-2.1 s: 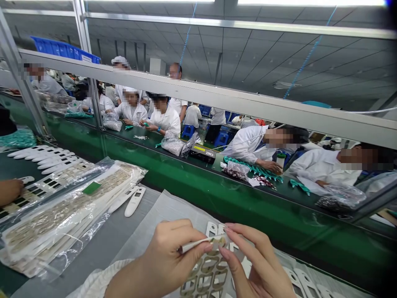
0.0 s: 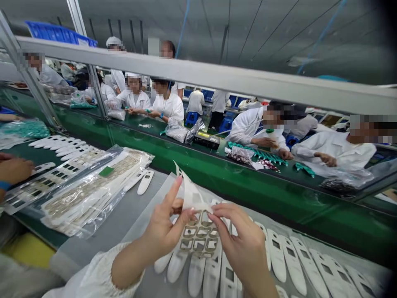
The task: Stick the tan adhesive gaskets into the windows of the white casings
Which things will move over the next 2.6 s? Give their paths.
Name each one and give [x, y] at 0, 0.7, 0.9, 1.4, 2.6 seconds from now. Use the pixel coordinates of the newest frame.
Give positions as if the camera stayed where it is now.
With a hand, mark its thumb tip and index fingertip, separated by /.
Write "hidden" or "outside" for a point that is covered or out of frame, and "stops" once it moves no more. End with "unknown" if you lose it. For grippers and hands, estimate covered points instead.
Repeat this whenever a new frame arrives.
white backing sheet of tan gaskets: [197, 225] [175, 226] [158, 211] [133, 223] [211, 253]
white plastic casing: [197, 272] [197, 272] [197, 272] [194, 269] [205, 223]
tan adhesive gasket: [207, 218] hidden hidden hidden [215, 217]
left hand: [189, 211]/[182, 178] [175, 194]/[181, 183] [154, 186]/[148, 166] [126, 197]/[128, 183] [211, 231]/[215, 228]
right hand: [216, 214]/[214, 218] [229, 255]/[227, 262] [217, 239]/[219, 227] [175, 222]/[186, 200] [221, 211]/[224, 217]

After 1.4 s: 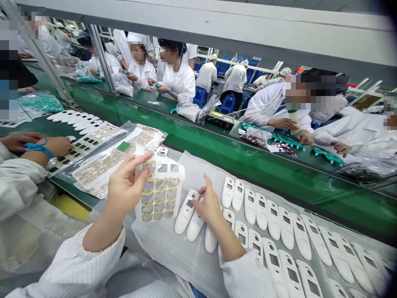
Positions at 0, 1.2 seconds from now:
white backing sheet of tan gaskets: [159, 190] [233, 221]
white plastic casing: [212, 232] [225, 196]
left hand: [151, 167]/[152, 154] [233, 203]/[235, 201]
right hand: [192, 194]/[203, 176] [245, 186]/[247, 192]

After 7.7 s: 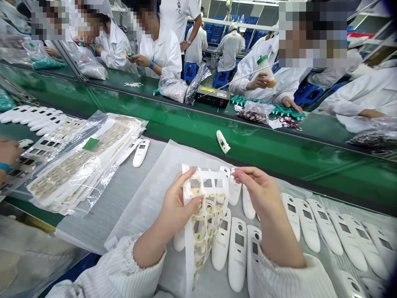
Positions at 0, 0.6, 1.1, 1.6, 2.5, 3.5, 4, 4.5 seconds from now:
white backing sheet of tan gaskets: [205, 215] [204, 227] [203, 225] [202, 224] [194, 209] [201, 212] [209, 228] [228, 254]
white plastic casing: [225, 175] [225, 175] [225, 175] [225, 175] [223, 182] [229, 181] [255, 189] [233, 211]
tan adhesive gasket: hidden [208, 196] [207, 198] [208, 201] [224, 157] [225, 157] [307, 135] [287, 141]
left hand: [205, 195]/[198, 169] [205, 204]/[196, 170] [202, 199]/[207, 193] [203, 200]/[208, 193] [185, 177]/[180, 163] [190, 179]/[189, 169] [201, 190]/[201, 179] [214, 205]/[227, 204]
right hand: [238, 172]/[237, 170] [211, 196]/[208, 191] [214, 197]/[213, 197] [219, 198]/[216, 197] [223, 184]/[226, 162] [224, 188]/[228, 162] [260, 184]/[319, 145] [237, 196]/[279, 153]

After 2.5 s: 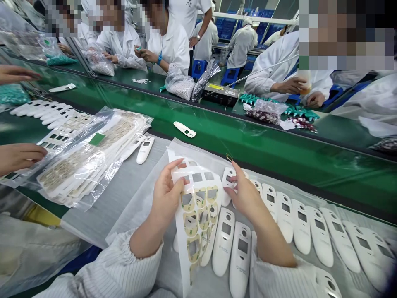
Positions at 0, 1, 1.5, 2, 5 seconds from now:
white backing sheet of tan gaskets: [195, 211] [203, 215] [211, 232] [231, 263] [234, 261]
white plastic casing: [228, 184] [235, 184] [267, 197] [240, 219] [214, 198]
tan adhesive gasket: [230, 158] [233, 158] [338, 137] [310, 145] hidden
left hand: [188, 177]/[183, 162] [193, 180]/[193, 169] [204, 192]/[205, 180] [217, 209]/[231, 208] [224, 224]/[226, 233]
right hand: [228, 186]/[232, 163] [228, 191]/[234, 163] [270, 189]/[344, 149] [243, 202]/[295, 157] unknown

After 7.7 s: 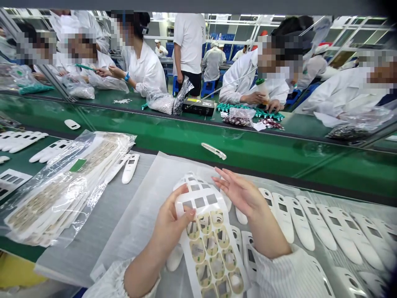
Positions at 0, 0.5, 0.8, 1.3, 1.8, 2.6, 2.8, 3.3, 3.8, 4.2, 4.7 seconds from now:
white backing sheet of tan gaskets: [209, 242] [209, 248] [205, 235] [197, 241] [194, 241] [192, 244] [190, 252] [200, 255] [204, 256] [217, 258] [229, 256]
white plastic casing: [226, 199] [226, 199] [226, 199] [226, 199] [226, 199] [226, 199] [226, 199] [226, 199] [231, 194] [207, 202] [201, 208]
tan adhesive gasket: [178, 153] [172, 130] stops
tan adhesive gasket: hidden hidden hidden [201, 208] [198, 210] [199, 210] [198, 223] [222, 165] [222, 166] [210, 164] [214, 165]
left hand: [199, 207]/[188, 187] [201, 222]/[195, 192] [200, 217]/[195, 192] [194, 212]/[187, 224] [195, 213]/[186, 224] [186, 206]/[182, 221] [180, 197]/[179, 211] [192, 205]/[181, 203] [189, 205]/[198, 206] [217, 234]/[215, 215] [214, 234]/[217, 230]
right hand: [229, 171]/[223, 171] [201, 219]/[195, 196] [207, 202]/[206, 195] [200, 218]/[200, 208] [202, 215]/[199, 208] [207, 211]/[203, 217] [209, 232]/[200, 241] [226, 185]/[227, 167] [223, 188]/[226, 168] [203, 201]/[217, 170] [211, 197]/[225, 170]

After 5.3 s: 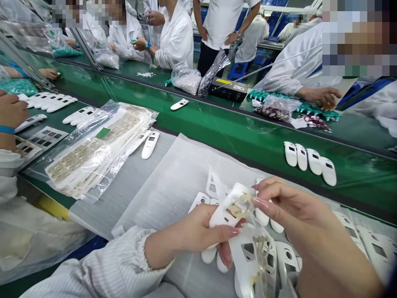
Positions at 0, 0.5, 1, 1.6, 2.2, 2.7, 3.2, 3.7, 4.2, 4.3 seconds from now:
white backing sheet of tan gaskets: [253, 261] [246, 258] [242, 253] [241, 254] [242, 252] [243, 254] stops
white plastic casing: [231, 211] [224, 202] [218, 198] stops
tan adhesive gasket: [241, 205] [232, 208] [230, 206] [230, 205] [232, 204] [230, 205] stops
left hand: [240, 230]/[245, 233] [240, 230]/[241, 230] [239, 225]/[241, 229] stops
right hand: [257, 203]/[261, 209] [243, 202]/[247, 206] [240, 198]/[244, 203] [240, 200]/[244, 204] [244, 199]/[250, 204] [240, 199]/[243, 204] [239, 198]/[243, 203] [239, 199]/[243, 202] stops

